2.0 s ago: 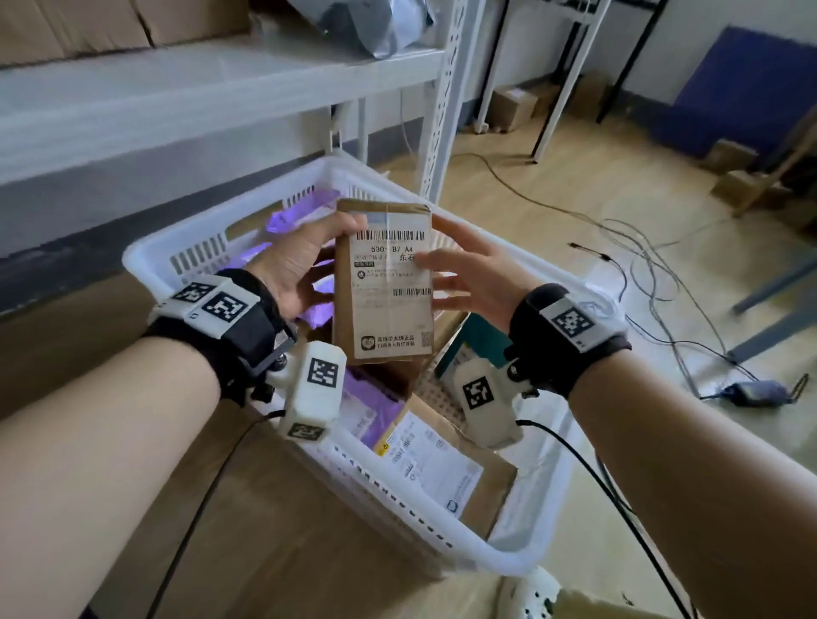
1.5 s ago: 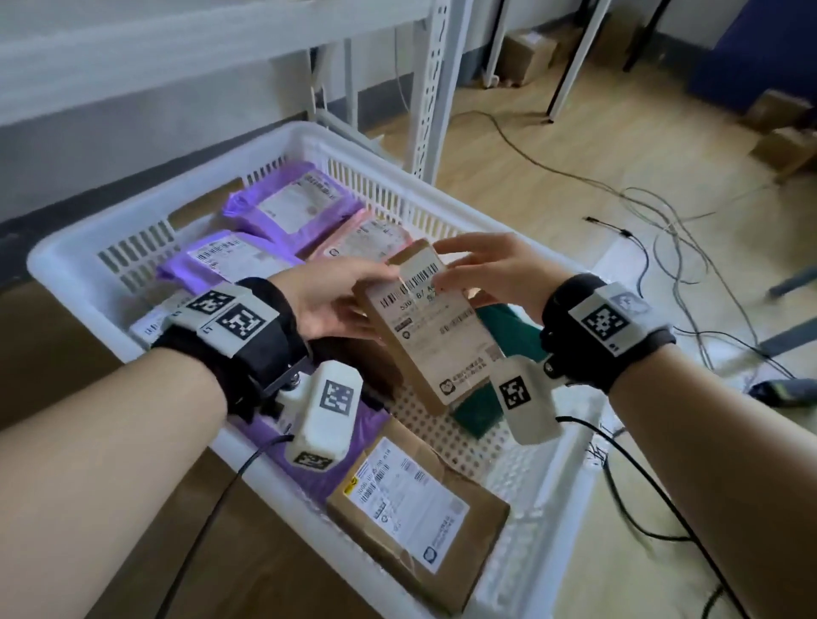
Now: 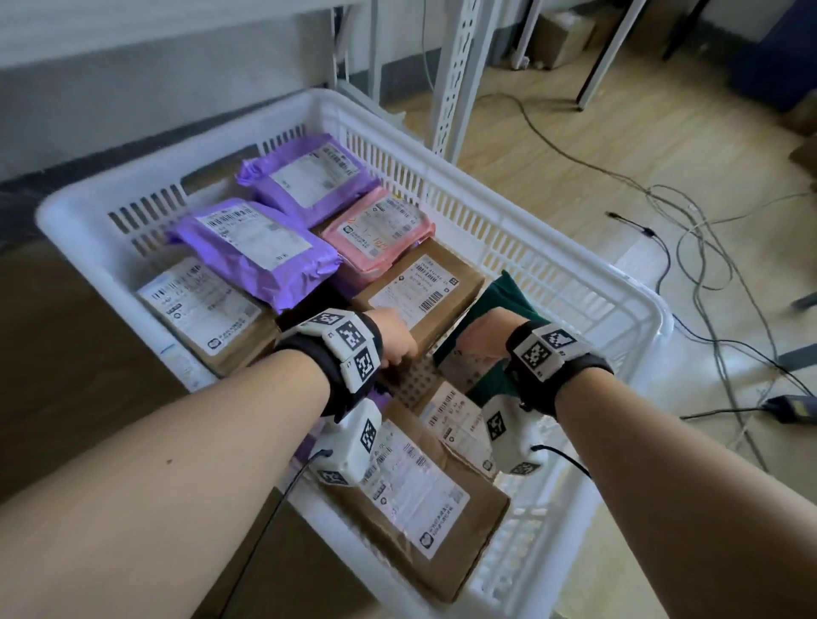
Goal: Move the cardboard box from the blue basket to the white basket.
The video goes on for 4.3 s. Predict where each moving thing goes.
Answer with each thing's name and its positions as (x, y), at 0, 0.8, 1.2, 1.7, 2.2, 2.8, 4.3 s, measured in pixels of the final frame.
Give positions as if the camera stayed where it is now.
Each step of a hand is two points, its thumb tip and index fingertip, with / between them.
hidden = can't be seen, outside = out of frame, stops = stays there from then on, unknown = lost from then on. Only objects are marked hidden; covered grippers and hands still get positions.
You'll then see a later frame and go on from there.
left hand: (409, 353)/(406, 360) outside outside outside outside outside unknown
right hand: (461, 347)/(466, 340) outside outside outside outside outside outside

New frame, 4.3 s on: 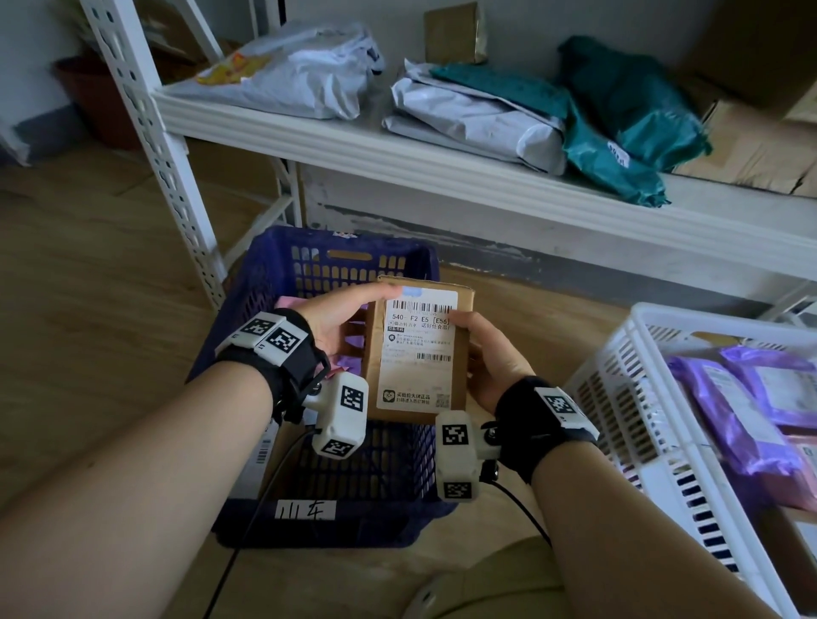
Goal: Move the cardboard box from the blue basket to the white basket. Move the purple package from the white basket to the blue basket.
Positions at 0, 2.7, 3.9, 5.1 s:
small cardboard box with white label: (417, 350) (341, 473) hidden hidden
left hand: (406, 293)/(405, 322) (492, 306)/(477, 321) outside outside
right hand: (444, 318)/(441, 317) (541, 326)/(539, 320) outside outside

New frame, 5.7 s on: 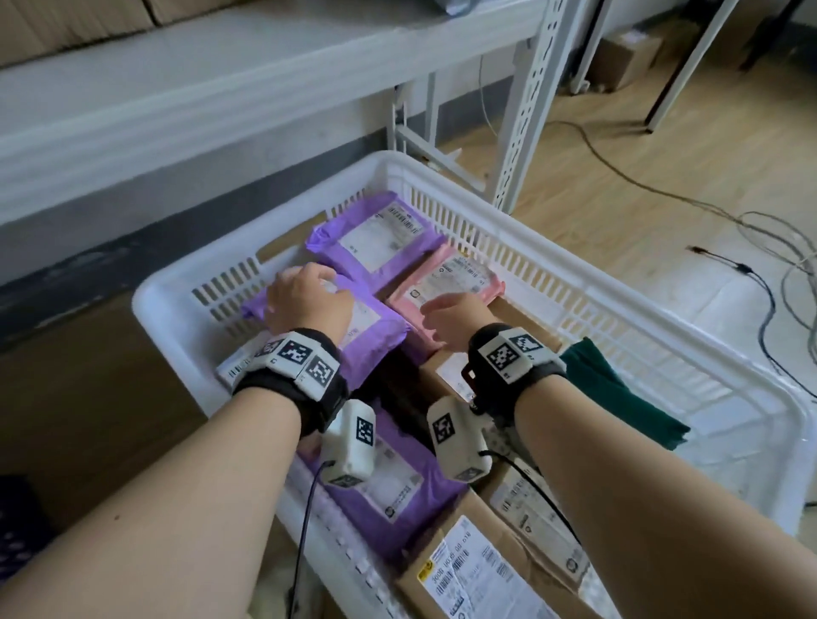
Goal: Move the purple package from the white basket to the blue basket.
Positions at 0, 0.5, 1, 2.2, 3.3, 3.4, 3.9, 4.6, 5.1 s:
purple package with white label: (347, 322) (310, 307) (366, 294) (472, 365) (389, 430) (396, 431) (413, 436) (399, 460) (390, 471)
left hand: (335, 291)/(334, 275) (282, 303)/(264, 297) (307, 328)/(309, 307) (421, 324)/(419, 315) (340, 356)/(343, 355) (344, 367)/(343, 367) (325, 365)/(326, 360) stops
right hand: (427, 318)/(415, 314) (362, 324)/(364, 330) (437, 304)/(427, 324) (531, 330)/(521, 342) (404, 407)/(413, 402) (411, 406)/(415, 401) (425, 402)/(424, 399) (386, 412)/(401, 406) (369, 396)/(363, 387)

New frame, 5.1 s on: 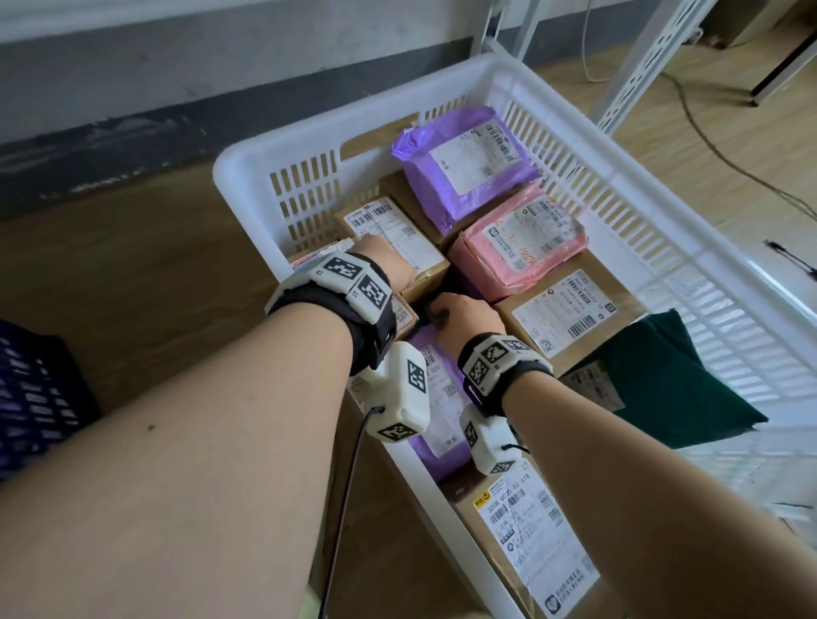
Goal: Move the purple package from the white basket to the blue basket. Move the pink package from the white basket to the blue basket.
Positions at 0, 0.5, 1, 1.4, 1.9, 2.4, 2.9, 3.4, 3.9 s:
purple package with white label: (440, 402) (446, 400) (453, 422) stops
pink package with white label: (521, 240) (521, 240) (521, 240) (521, 235) (554, 202) (640, 261) (635, 304) (620, 309) (625, 315)
left hand: (402, 277)/(396, 275) (422, 264)/(419, 268) (486, 266)/(486, 241) (477, 270)/(484, 262) (486, 188)/(461, 192) (660, 217)/(627, 243) (616, 309)/(630, 289) (592, 275)/(601, 279) (604, 265)/(599, 265)
right hand: (433, 325)/(425, 316) (448, 334)/(440, 329) (567, 295)/(558, 287) (531, 269)/(542, 266) (587, 247)/(578, 233) (749, 330)/(752, 326) (734, 306)/(730, 305) (705, 303)/(694, 297) (704, 303)/(695, 291)

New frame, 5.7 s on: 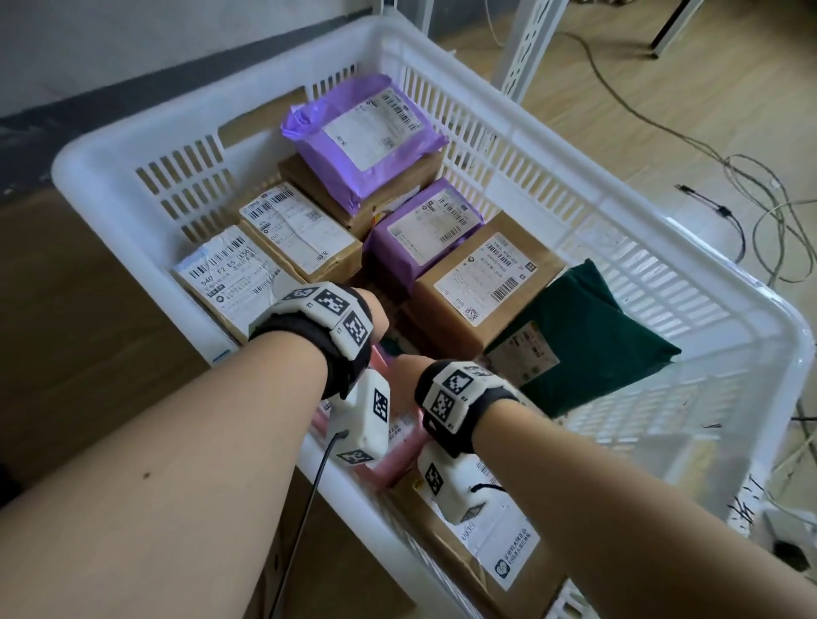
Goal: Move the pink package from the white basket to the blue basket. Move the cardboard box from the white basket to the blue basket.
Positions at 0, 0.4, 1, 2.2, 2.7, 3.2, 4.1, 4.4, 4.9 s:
thick brown cardboard box with QR label: (485, 279) (485, 279) (485, 279) (500, 274) (612, 206) (687, 245) (685, 247) (669, 226) (485, 222)

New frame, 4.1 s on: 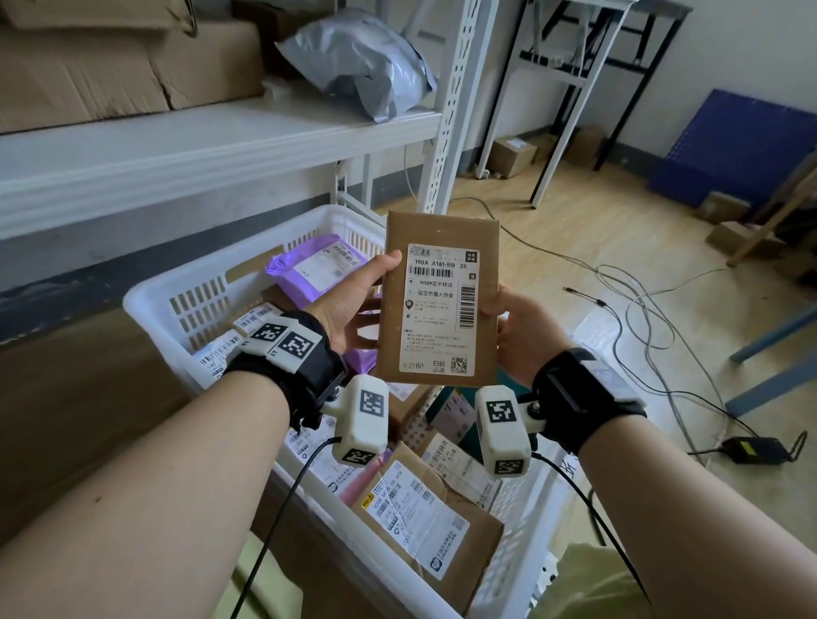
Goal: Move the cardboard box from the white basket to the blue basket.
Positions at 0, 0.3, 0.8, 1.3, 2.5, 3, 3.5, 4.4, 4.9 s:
thick brown cardboard box with QR label: (439, 299) (437, 293) (347, 289) hidden outside outside outside outside hidden
left hand: (402, 253)/(413, 286) (407, 259)/(418, 287) (312, 271)/(324, 297) unknown
right hand: (480, 313)/(459, 284) (480, 303)/(459, 288) (393, 286)/(376, 285) outside outside outside outside outside (361, 392)/(350, 342)

